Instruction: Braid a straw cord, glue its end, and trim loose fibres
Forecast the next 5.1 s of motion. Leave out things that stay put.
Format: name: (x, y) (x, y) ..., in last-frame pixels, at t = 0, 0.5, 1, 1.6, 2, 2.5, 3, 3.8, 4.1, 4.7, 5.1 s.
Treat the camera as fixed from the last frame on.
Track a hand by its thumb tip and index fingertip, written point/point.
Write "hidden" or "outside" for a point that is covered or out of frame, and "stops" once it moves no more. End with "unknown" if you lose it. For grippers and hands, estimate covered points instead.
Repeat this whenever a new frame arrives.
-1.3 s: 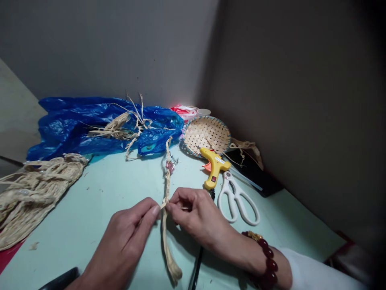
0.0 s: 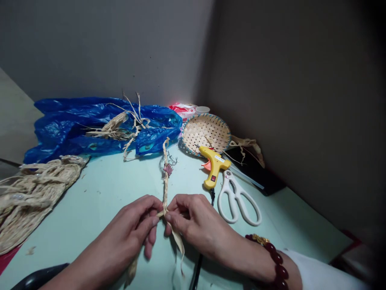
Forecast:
braided straw cord: (165, 199) (165, 199) (164, 200) (163, 201) (163, 201) (163, 198) (164, 197) (163, 202) (164, 201) (158, 205) (160, 205)
left hand: (165, 211)/(166, 219) (170, 209)/(162, 222) (169, 213)/(159, 231) (167, 213)/(161, 236) (167, 217)/(162, 239) (160, 240)/(169, 241) (164, 214)/(162, 232) (167, 221)/(155, 240) (166, 219)/(159, 239) (163, 223)/(161, 240) (161, 224)/(161, 245)
right hand: (171, 214)/(168, 226) (174, 219)/(180, 233) (165, 249)/(163, 255) (165, 215)/(162, 225) (167, 213)/(165, 228) (171, 215)/(168, 233) (165, 214)/(162, 225) (172, 240)/(168, 247) (159, 261)/(154, 254) (161, 220)/(160, 232) (160, 220)/(163, 231)

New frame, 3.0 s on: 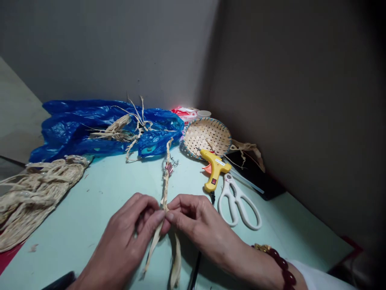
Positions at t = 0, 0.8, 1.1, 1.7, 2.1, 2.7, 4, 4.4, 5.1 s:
braided straw cord: (165, 199) (164, 203) (164, 203) (159, 206) (161, 206) (161, 206) (161, 210) stops
left hand: (164, 215)/(161, 233) (167, 222)/(155, 241) (167, 221)/(159, 241) (163, 224)/(160, 242) (162, 226)/(160, 246) (156, 249)/(162, 265) (164, 230)/(155, 248) (164, 232)/(158, 248) (156, 237)/(151, 266)
right hand: (165, 215)/(162, 226) (172, 242)/(168, 248) (158, 262)/(154, 255) (161, 221)/(160, 233) (160, 221)/(163, 232) (165, 226)/(164, 234) (170, 268)/(163, 267) (159, 273)/(160, 269) (161, 229)/(164, 246)

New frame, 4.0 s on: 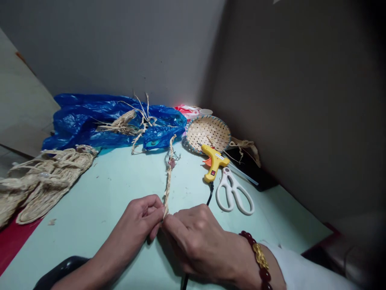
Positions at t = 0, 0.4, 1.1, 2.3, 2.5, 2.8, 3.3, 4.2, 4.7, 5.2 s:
left hand: (169, 209)/(162, 222) (170, 209)/(164, 223) (163, 213)/(159, 237) (171, 212)/(170, 218) (167, 209)/(164, 222) (167, 209)/(160, 222) (169, 208)/(161, 222) (164, 213)/(157, 233) (163, 239)/(174, 232) (171, 215)/(173, 216)
right hand: (175, 237)/(168, 238) (166, 240)/(166, 240) (167, 207)/(169, 221) (170, 212)/(172, 230) (170, 214)/(174, 229) (178, 223)/(180, 238) (162, 247)/(165, 248) (165, 212)/(163, 226) (168, 216)/(178, 234) (166, 218)/(166, 228)

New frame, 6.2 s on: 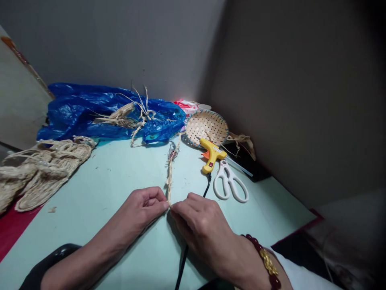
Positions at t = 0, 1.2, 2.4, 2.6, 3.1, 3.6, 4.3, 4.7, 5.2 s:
left hand: (171, 203)/(163, 212) (166, 208)/(161, 223) (174, 205)/(171, 211) (171, 206)/(168, 210) (174, 203)/(164, 216) (171, 207)/(159, 218) (170, 212)/(166, 222) (160, 218)/(159, 234) (162, 225)/(168, 222)
right hand: (178, 213)/(180, 226) (158, 207)/(161, 214) (170, 208)/(166, 213) (175, 212)/(170, 220) (175, 213)/(175, 224) (178, 217)/(176, 231) (166, 211)/(168, 216) (168, 207)/(164, 221) (166, 210)/(156, 221)

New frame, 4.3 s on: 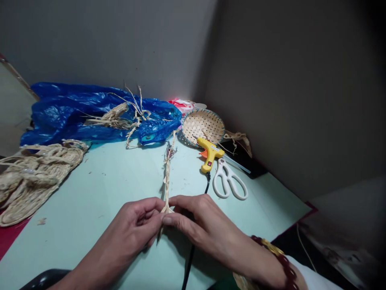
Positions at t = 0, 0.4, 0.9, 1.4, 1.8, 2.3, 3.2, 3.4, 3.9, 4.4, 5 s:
left hand: (172, 216)/(168, 226) (161, 223)/(161, 239) (164, 229)/(170, 226) (170, 209)/(172, 213) (175, 209)/(173, 221) (174, 213)/(162, 226) (171, 223)/(163, 238) (170, 222)/(152, 251) (160, 243)/(164, 249) unknown
right hand: (169, 215)/(170, 220) (170, 210)/(166, 226) (167, 214)/(158, 227) (169, 212)/(164, 227) (178, 217)/(177, 233) (185, 226)/(183, 237) (165, 220)/(165, 233) (168, 216)/(167, 227) (173, 220)/(170, 237) (169, 224)/(165, 232) (175, 227)/(174, 237)

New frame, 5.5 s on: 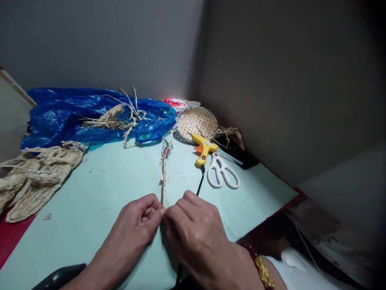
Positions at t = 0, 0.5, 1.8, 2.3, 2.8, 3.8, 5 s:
braided straw cord: (164, 178) (163, 179) (162, 177) (164, 175) (170, 162) (152, 161) (152, 154)
left hand: (168, 209)/(158, 222) (169, 209)/(163, 221) (162, 220)/(159, 235) (162, 244)/(170, 218) (174, 194)/(184, 184) (162, 174)/(164, 186) (150, 165)/(153, 172)
right hand: (174, 219)/(172, 231) (169, 236)/(164, 234) (167, 211)/(163, 217) (168, 212)/(163, 218) (188, 200)/(188, 206) (168, 170)/(165, 175) (166, 149)/(169, 145)

